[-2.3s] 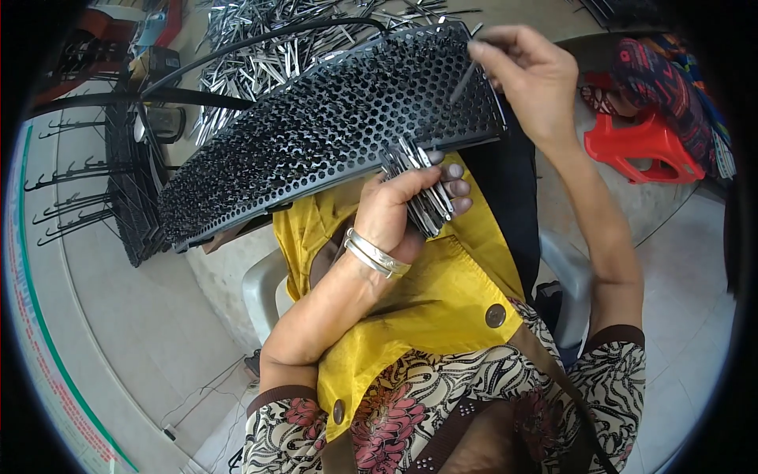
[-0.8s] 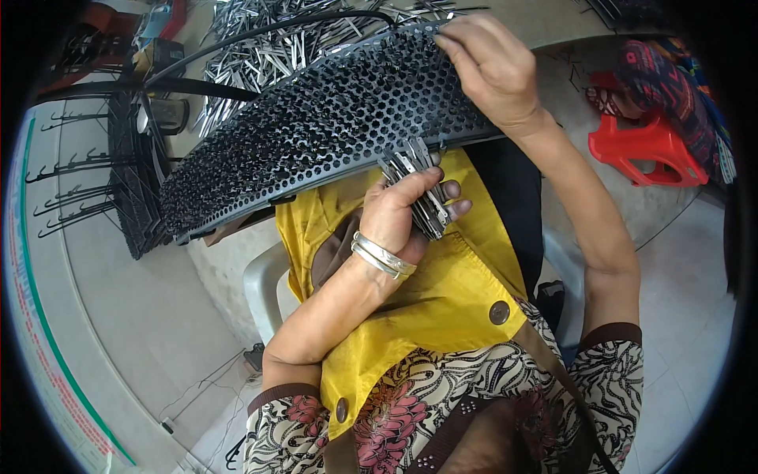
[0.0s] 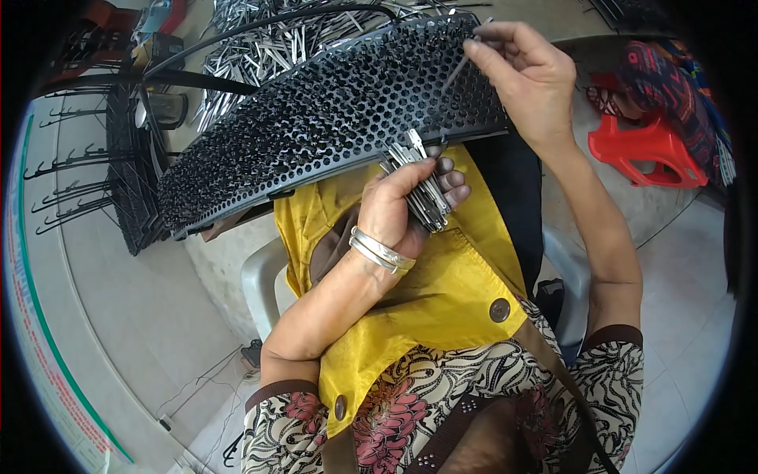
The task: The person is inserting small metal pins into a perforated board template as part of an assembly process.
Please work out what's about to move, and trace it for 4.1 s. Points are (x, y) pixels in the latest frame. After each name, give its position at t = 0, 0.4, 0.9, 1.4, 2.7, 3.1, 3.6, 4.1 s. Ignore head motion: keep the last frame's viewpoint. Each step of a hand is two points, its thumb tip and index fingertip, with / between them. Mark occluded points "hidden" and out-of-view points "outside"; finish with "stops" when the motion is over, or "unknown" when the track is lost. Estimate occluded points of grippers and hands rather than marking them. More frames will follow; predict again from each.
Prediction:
thin metal pin: (458, 69) (427, 61) hidden hidden hidden hidden hidden hidden
thin metal pin: hidden hidden (452, 132) (462, 21) hidden hidden hidden hidden
thin metal pin: hidden hidden hidden hidden (450, 154) (467, 133) (471, 22) hidden
left hand: (427, 162)/(435, 156) (427, 166)/(427, 159) (443, 160)/(442, 155) (430, 171)/(435, 167) (443, 167)/(448, 156) (436, 165)/(439, 158) (439, 163)/(439, 165) (440, 159)/(440, 157)
right hand: (464, 53)/(466, 40) (438, 63)/(434, 53) (448, 109)/(447, 98) (467, 23)/(473, 14) (449, 129)/(446, 122) (480, 105)/(476, 90) (480, 25)/(483, 15) (452, 121)/(449, 107)

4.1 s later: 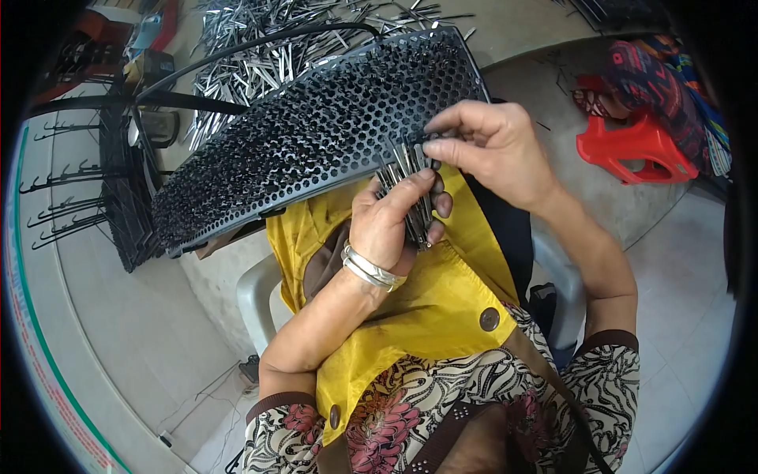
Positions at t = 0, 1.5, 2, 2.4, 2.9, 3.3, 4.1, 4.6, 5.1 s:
thin metal pin: hidden (478, 76) (449, 58) hidden hidden hidden hidden hidden hidden
thin metal pin: hidden hidden hidden (432, 162) (506, 34) (460, 60) hidden hidden hidden
thin metal pin: hidden hidden hidden hidden hidden hidden (484, 59) (448, 60) hidden
left hand: (426, 174)/(426, 172) (414, 178)/(426, 172) (421, 178)/(420, 176) (432, 177)/(430, 169) (422, 174)/(424, 170) (422, 172)/(424, 171) (426, 172)/(428, 173) (423, 171)/(430, 173) (439, 177)/(444, 176)
right hand: (436, 136)/(433, 122) (490, 57)/(491, 49) (461, 57)/(457, 48) (433, 148)/(432, 134) (503, 39)/(508, 30) (471, 64)/(469, 54) (497, 46)/(500, 32) (458, 67)/(454, 55) (439, 162)/(439, 170)

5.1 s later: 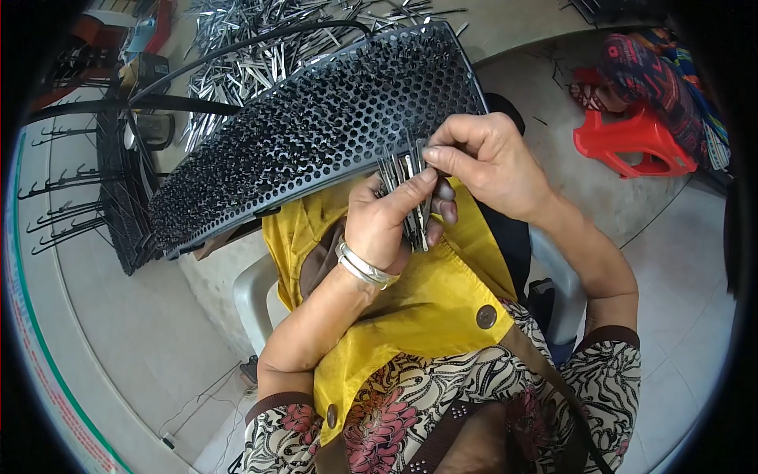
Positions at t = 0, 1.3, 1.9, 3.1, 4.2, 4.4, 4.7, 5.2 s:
bundle of metal pins: (409, 196) (406, 194) (405, 192) hidden (402, 187) (401, 189) (403, 190) (410, 224)
thin metal pin: (423, 164) (446, 46) hidden hidden hidden hidden hidden hidden
thin metal pin: hidden hidden hidden hidden (448, 58) (434, 50) hidden hidden
right hand: (430, 158)/(431, 166) (452, 46)/(458, 41) (450, 94)/(451, 77) (422, 68)/(422, 59) (463, 45)/(464, 34) (442, 56)/(440, 45) (435, 93)/(432, 79) (416, 202)/(411, 170)

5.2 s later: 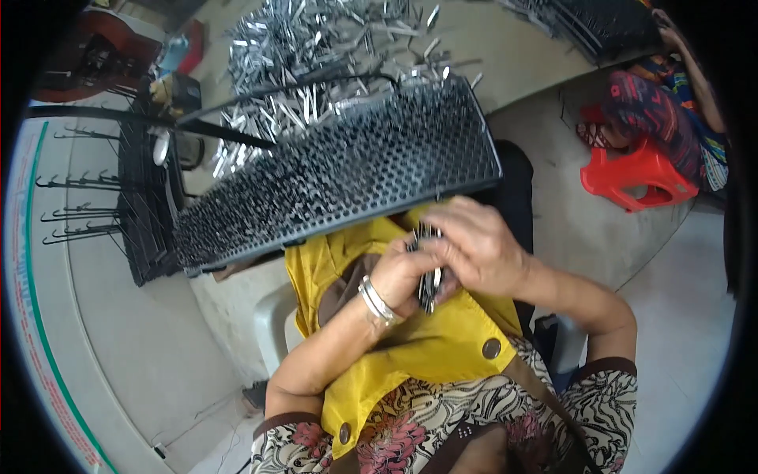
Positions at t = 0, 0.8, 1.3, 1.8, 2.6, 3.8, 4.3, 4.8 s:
bundle of metal pins: (428, 263) (413, 243) (407, 287) (393, 286) (395, 278) (419, 289) (426, 287) (418, 284)
left hand: (447, 253)/(448, 248) (417, 233)/(433, 230) (397, 254)/(411, 253) (406, 291)/(423, 263) (418, 264)/(438, 251) (437, 280)/(440, 271) stops
right hand: (434, 244)/(431, 217) (395, 318)/(401, 285) (387, 362)/(392, 335) (386, 352)/(394, 318) (403, 317)/(413, 285) (428, 274)/(423, 272) (441, 250)/(433, 253) (436, 254)/(432, 252)

